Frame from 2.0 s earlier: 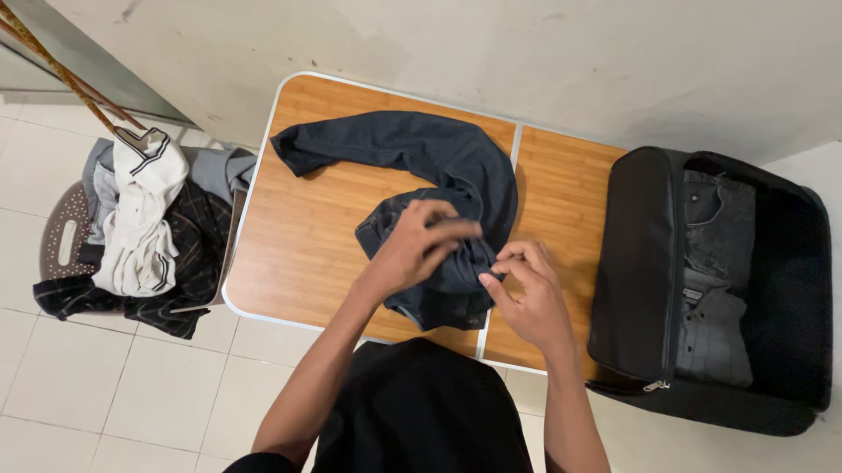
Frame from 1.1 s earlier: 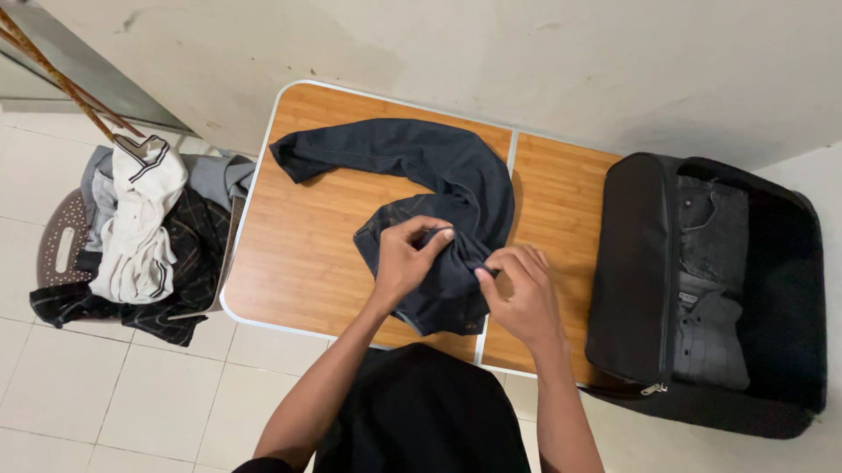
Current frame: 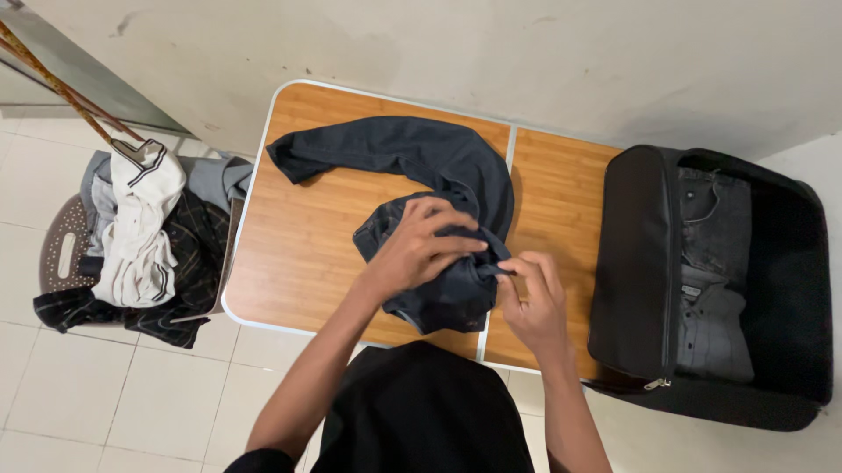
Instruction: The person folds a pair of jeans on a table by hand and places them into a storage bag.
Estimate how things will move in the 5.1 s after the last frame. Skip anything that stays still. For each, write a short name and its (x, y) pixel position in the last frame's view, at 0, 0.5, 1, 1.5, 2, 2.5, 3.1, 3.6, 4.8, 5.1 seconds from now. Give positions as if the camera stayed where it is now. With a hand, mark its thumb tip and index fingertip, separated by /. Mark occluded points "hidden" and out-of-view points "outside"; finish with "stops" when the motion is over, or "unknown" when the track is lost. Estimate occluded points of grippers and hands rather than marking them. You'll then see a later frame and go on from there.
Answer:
left hand: (461, 257)/(480, 247) (439, 218)/(442, 207) (456, 247)/(462, 235) (474, 283)/(449, 214) (462, 276)/(463, 221) (452, 273)/(462, 224) (466, 284)/(485, 264) (450, 234)/(452, 228) (469, 256)/(461, 245) (431, 226)/(427, 226)
right hand: (499, 273)/(505, 264) (478, 274)/(481, 267) (466, 286)/(469, 299) (514, 262)/(516, 268) (572, 254)/(571, 261) (517, 272)/(516, 273) (486, 288)/(493, 282) (483, 279)/(498, 284) (482, 274)/(485, 262) (527, 258)/(521, 259)

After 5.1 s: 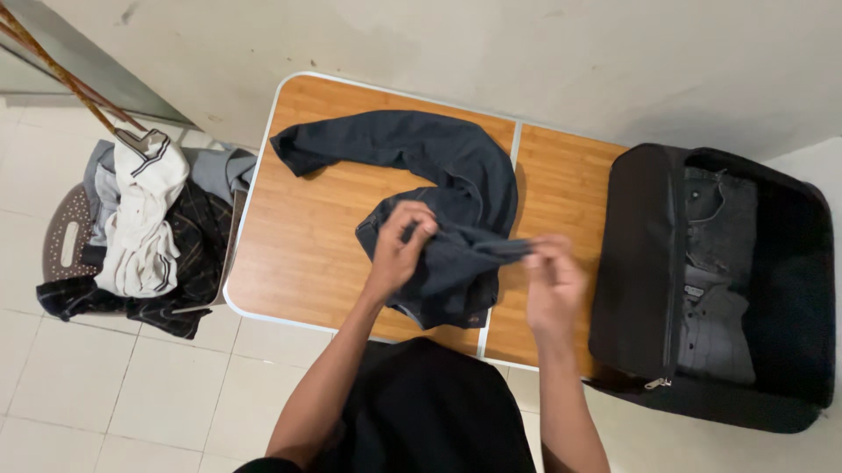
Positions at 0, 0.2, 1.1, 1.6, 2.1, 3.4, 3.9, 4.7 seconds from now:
dark blue jeans: (459, 200) (459, 200) (461, 201) (462, 205) (463, 207) (427, 206) (434, 211) (444, 220)
left hand: (434, 223)/(430, 223) (436, 222)/(431, 224) (461, 257)/(466, 242) (463, 244)/(469, 235) (469, 254)/(472, 243) (364, 198)/(362, 186) (487, 256)/(482, 236) (382, 262)/(383, 257)
right hand: (530, 256)/(525, 256) (524, 263)/(519, 269) (526, 275)/(531, 251) (543, 245)/(526, 244) (524, 251)/(523, 246) (411, 280)/(440, 247) (533, 261)/(543, 250) (475, 243)/(478, 249)

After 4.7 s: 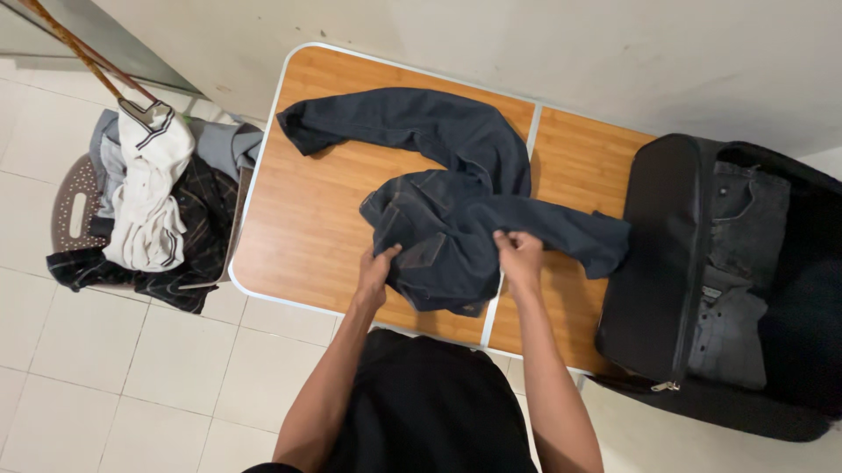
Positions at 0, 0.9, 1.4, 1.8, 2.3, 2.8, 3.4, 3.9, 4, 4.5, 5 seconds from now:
dark blue jeans: (464, 205) (439, 220) (426, 188) (436, 198) (443, 203) (442, 206) (456, 185) (456, 184) (456, 182) (446, 182) (437, 181)
left hand: (398, 246)/(399, 240) (348, 260)/(320, 277) (366, 222)/(318, 189) (382, 255)/(365, 237) (398, 279)/(398, 266) (397, 271)/(396, 275) (457, 244)/(437, 240) (455, 228)/(429, 232) (446, 227)/(423, 237) (392, 260)/(386, 271) (390, 250)/(391, 248)
right hand: (496, 231)/(498, 237) (509, 273)/(510, 280) (520, 211)/(530, 196) (411, 281)/(414, 269) (415, 274)/(424, 264) (409, 274)/(413, 265) (436, 252)/(439, 248) (421, 272)/(423, 266) (416, 272)/(419, 268) (421, 267)/(421, 265) (418, 267)/(417, 242)

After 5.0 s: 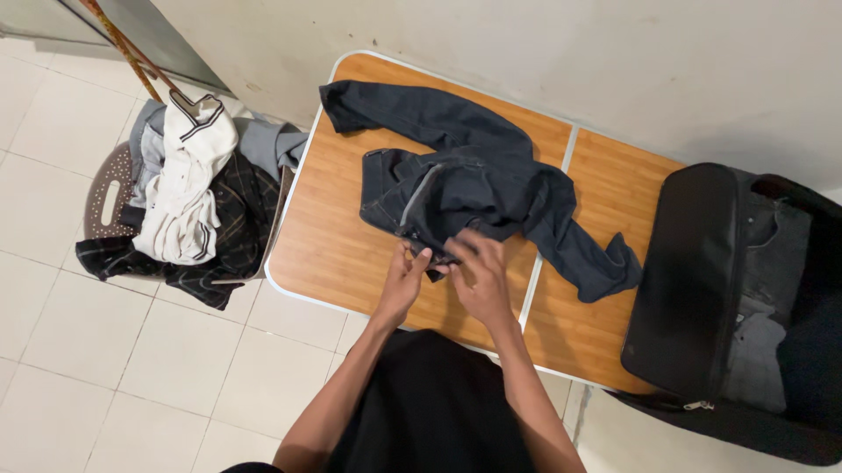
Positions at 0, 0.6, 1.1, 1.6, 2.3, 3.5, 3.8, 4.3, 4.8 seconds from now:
dark blue jeans: (482, 184) (481, 183) (481, 183) (479, 183) (480, 183) (481, 183) (478, 184) (479, 192) (474, 206)
left hand: (427, 249)/(426, 248) (447, 257)/(452, 262) (469, 260)/(464, 259) (467, 259)/(460, 251) (471, 260)/(458, 269) (455, 265)/(436, 243) (451, 269)/(436, 243) (419, 260)/(413, 249) (373, 234)/(386, 232)
right hand: (460, 266)/(463, 241) (470, 252)/(475, 249) (483, 253)/(487, 252) (480, 261)/(474, 256) (471, 263)/(472, 263) (462, 268)/(469, 258) (466, 260)/(471, 264) (442, 285)/(446, 286) (523, 223)/(552, 182)

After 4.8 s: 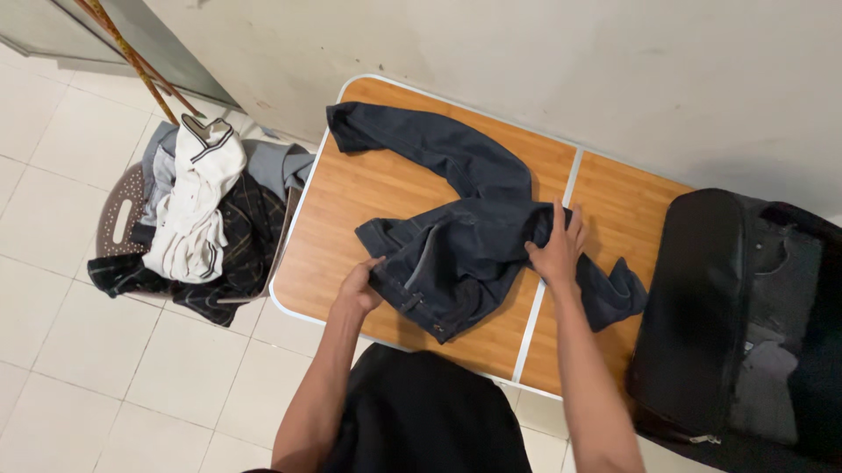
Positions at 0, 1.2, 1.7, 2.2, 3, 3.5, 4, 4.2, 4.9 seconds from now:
dark blue jeans: (482, 223) (422, 243) (427, 252) (417, 252) (405, 253) (419, 255) (425, 254) (425, 251) (443, 260)
left hand: (381, 250)/(394, 248) (321, 274)/(315, 277) (419, 331)/(416, 279) (372, 328)/(376, 266) (403, 337)/(401, 320) (478, 345)/(498, 330) (486, 330)/(489, 316) (473, 310)/(475, 299) (443, 308)/(456, 301)
right hand: (531, 242)/(559, 201) (534, 279)/(547, 283) (532, 295)/(543, 309) (526, 310)/(524, 307) (548, 355)/(540, 358) (570, 343)/(562, 360) (625, 351)/(619, 354) (611, 336)/(621, 358) (657, 339)/(662, 352)

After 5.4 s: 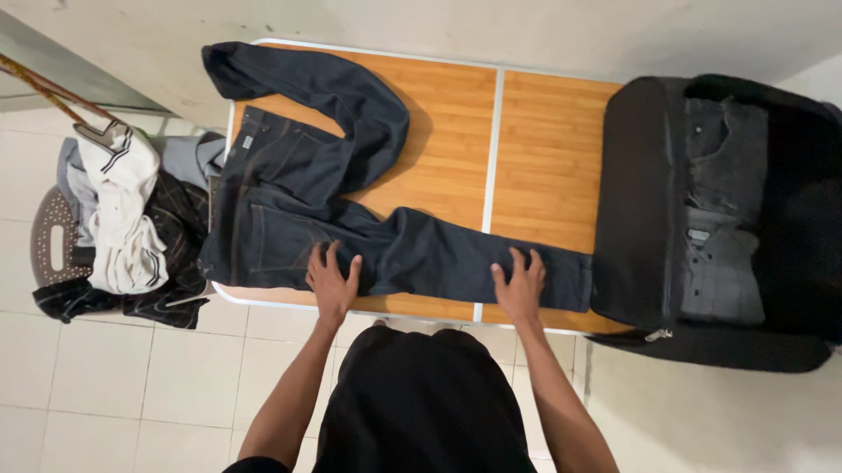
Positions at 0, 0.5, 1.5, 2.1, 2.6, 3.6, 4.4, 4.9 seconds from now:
dark blue jeans: (337, 218) (325, 226) (307, 212) (315, 206) (298, 205) (329, 212) (370, 218) (370, 217)
left hand: (357, 258)/(337, 241) (319, 269)/(285, 236) (240, 150)/(222, 143) (254, 152)/(232, 143) (210, 134)/(195, 133) (320, 196)/(328, 185) (389, 180)/(375, 151) (397, 195)/(379, 149)
right hand: (496, 267)/(515, 249) (478, 274)/(505, 247) (313, 111)/(318, 108) (272, 87)/(281, 84) (485, 89)/(483, 94) (446, 135)/(453, 143) (536, 170)/(541, 165) (586, 169)/(568, 172)

